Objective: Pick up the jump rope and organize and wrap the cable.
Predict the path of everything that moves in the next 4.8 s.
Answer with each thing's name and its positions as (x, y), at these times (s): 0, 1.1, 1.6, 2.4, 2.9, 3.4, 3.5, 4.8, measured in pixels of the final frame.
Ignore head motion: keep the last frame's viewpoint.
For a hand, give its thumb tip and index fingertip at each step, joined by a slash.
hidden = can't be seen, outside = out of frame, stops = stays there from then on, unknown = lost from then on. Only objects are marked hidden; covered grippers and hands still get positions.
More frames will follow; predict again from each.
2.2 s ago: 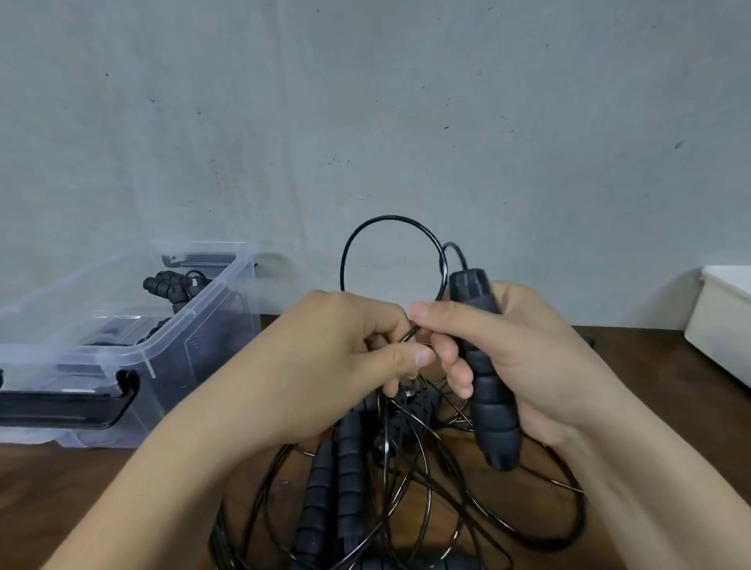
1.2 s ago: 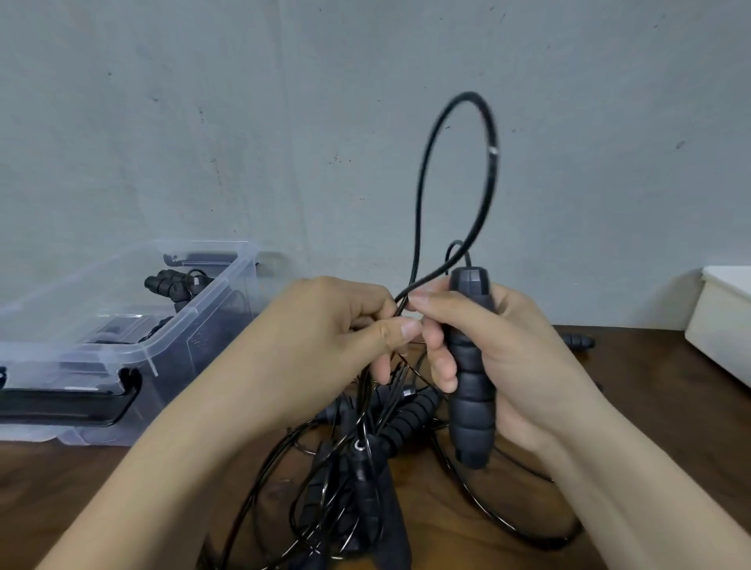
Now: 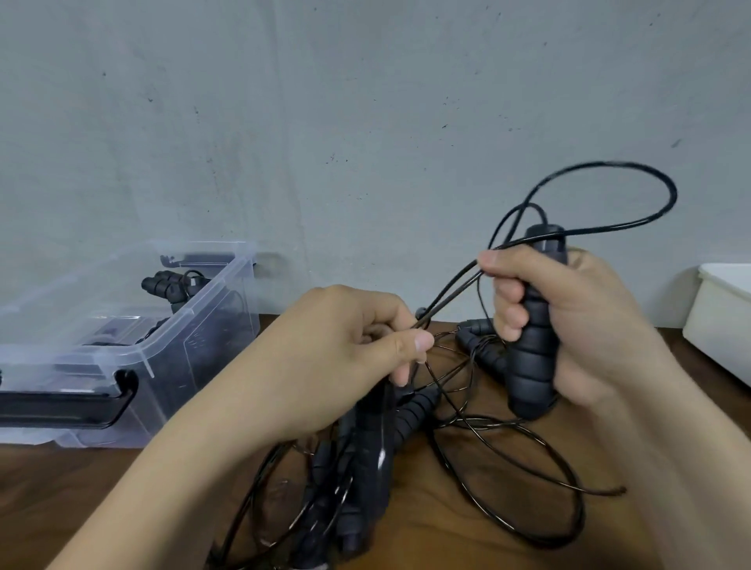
black jump rope with foam handles: (535, 323) (531, 316) (526, 321) (434, 394) (428, 413) (479, 409) (480, 416) (444, 361)
left hand: (429, 335)/(408, 372) (444, 387)/(453, 360) (399, 314)/(399, 316) (397, 273)/(404, 297) (372, 271)/(389, 296) (377, 248)/(372, 253) (408, 273)/(402, 283) (456, 306)/(422, 315)
right hand: (475, 259)/(516, 279) (499, 233)/(515, 249) (491, 234)/(493, 249) (405, 286)/(397, 334) (372, 332)/(376, 345) (412, 395)/(434, 358) (411, 410)/(426, 365) (372, 390)/(390, 285)

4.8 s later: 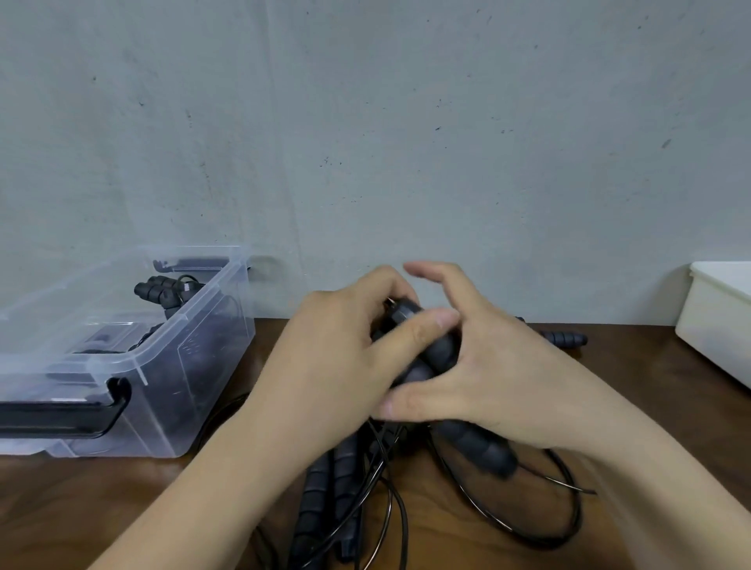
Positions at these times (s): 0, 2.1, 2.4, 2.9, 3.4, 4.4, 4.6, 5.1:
black jump rope with foam handles: (440, 364) (450, 268) (524, 246) (444, 275) (445, 344) (533, 207) (469, 225) (442, 320)
left hand: (451, 310)/(418, 319) (475, 393)/(444, 395) (474, 369)/(431, 378) (420, 362)/(395, 377) (377, 333)/(382, 344) (418, 292)/(403, 332) (449, 343)/(413, 378) (397, 297)/(371, 332)
right hand: (368, 395)/(386, 289) (467, 288)/(464, 256) (532, 236)/(511, 234) (461, 264)/(457, 256) (435, 364)/(431, 353) (580, 179)/(504, 186) (487, 230)/(502, 205) (429, 336)/(423, 312)

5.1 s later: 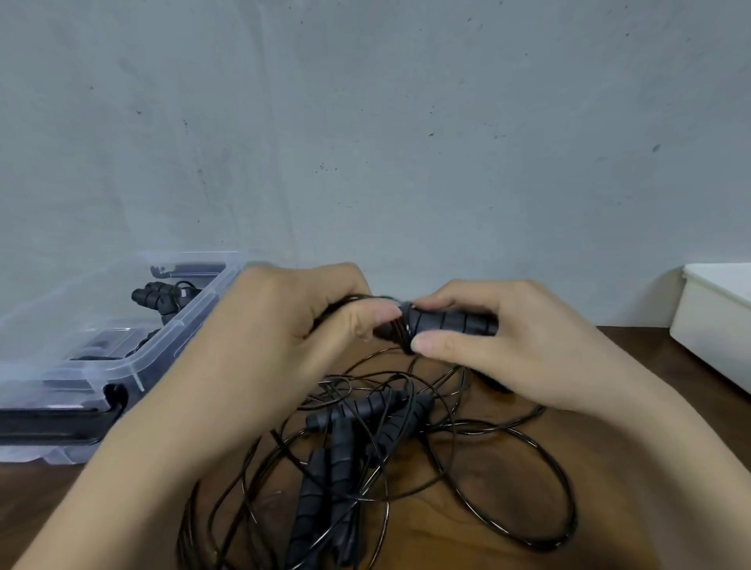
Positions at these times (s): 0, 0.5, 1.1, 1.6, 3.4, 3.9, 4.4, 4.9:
black jump rope with foam handles: (432, 324) (442, 330) (450, 246) (417, 292) (442, 320) (409, 387) (410, 266) (523, 197)
left hand: (386, 302)/(362, 336) (364, 322)/(363, 351) (443, 331)/(436, 373) (407, 320)/(384, 347) unknown
right hand: (420, 340)/(415, 316) (484, 331)/(438, 335) (469, 272)/(493, 260) (420, 315)/(419, 293) (432, 349)/(444, 326) (446, 379)/(450, 355) (467, 271)/(465, 240) (567, 194)/(555, 158)

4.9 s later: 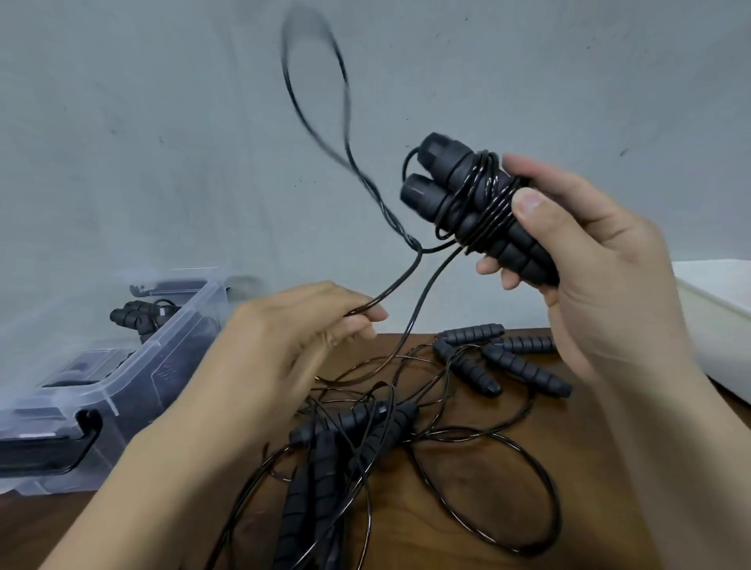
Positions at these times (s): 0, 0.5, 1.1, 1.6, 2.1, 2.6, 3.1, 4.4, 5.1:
black jump rope with foam handles: (483, 209) (454, 253) (405, 278) (410, 262) (400, 266) (433, 243) (448, 232) (414, 347) (426, 348)
left hand: (357, 311)/(380, 311) (327, 303)/(329, 332) (270, 303)/(315, 272) (406, 345)/(397, 312) (408, 361)/(398, 362) (391, 326)/(403, 357) (338, 308)/(339, 326) (296, 391)/(263, 436) (235, 396)/(231, 392)
right hand: (527, 204)/(514, 170) (468, 250)/(462, 225) (429, 269)/(410, 243) (456, 248)/(427, 222) (445, 251)/(411, 230) (472, 232)/(452, 210) (484, 223)/(474, 194) (418, 369)/(415, 345) (427, 369)/(427, 344)

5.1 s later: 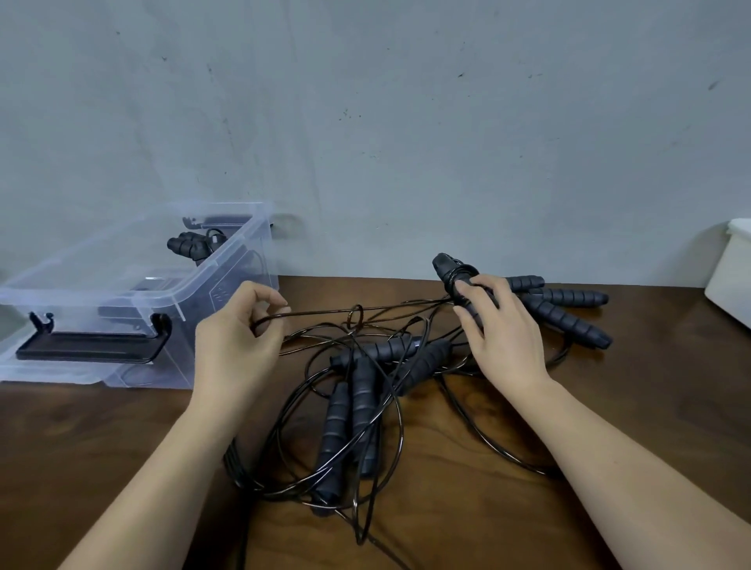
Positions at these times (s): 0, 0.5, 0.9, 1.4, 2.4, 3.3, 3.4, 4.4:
black jump rope with foam handles: (466, 286) (476, 280) (501, 276) (496, 274) (448, 223) (429, 205) (409, 221) (452, 190)
left hand: (284, 315)/(281, 310) (262, 314)/(266, 305) (282, 314)/(285, 308) (291, 324)/(290, 313) (350, 276)/(350, 233) (421, 257)/(396, 283) (410, 248)/(394, 263) (412, 227)/(411, 276)
right hand: (464, 309)/(466, 286) (477, 302)/(481, 280) (500, 296)/(505, 274) (496, 298)/(501, 275) (463, 237)/(461, 207) (451, 213)/(436, 183) (428, 239)/(411, 201) (500, 201)/(481, 172)

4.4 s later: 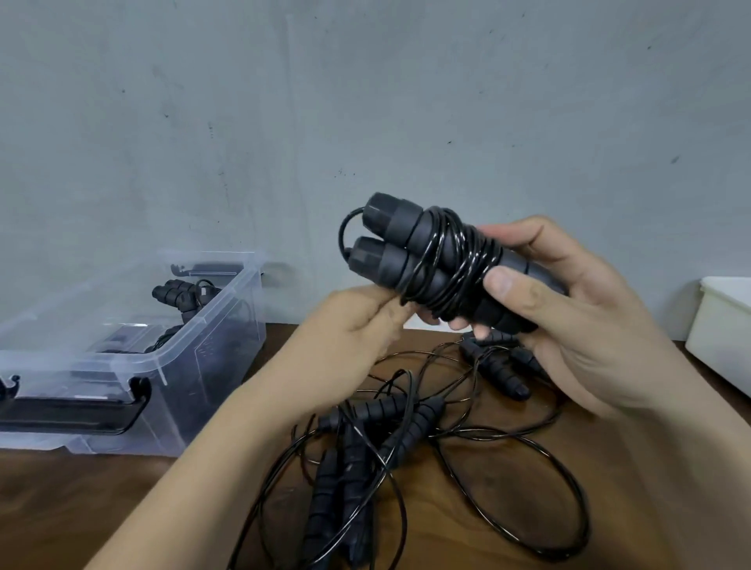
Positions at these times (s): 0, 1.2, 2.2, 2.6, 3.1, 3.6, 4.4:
black jump rope with foam handles: (452, 268) (500, 406) (547, 321) (505, 372) (484, 370) (467, 262) (194, 244)
left hand: (410, 298)/(411, 351) (441, 376)/(426, 364) (393, 359)/(387, 285) (408, 320)/(448, 227) (431, 344)/(447, 331) (444, 308)/(443, 339) (237, 222)/(226, 233)
right hand: (501, 286)/(480, 254) (515, 410)/(487, 369) (526, 315)/(555, 286) (477, 371)/(505, 336) (549, 392)/(499, 320) (482, 299)/(504, 243) (236, 334)/(222, 253)

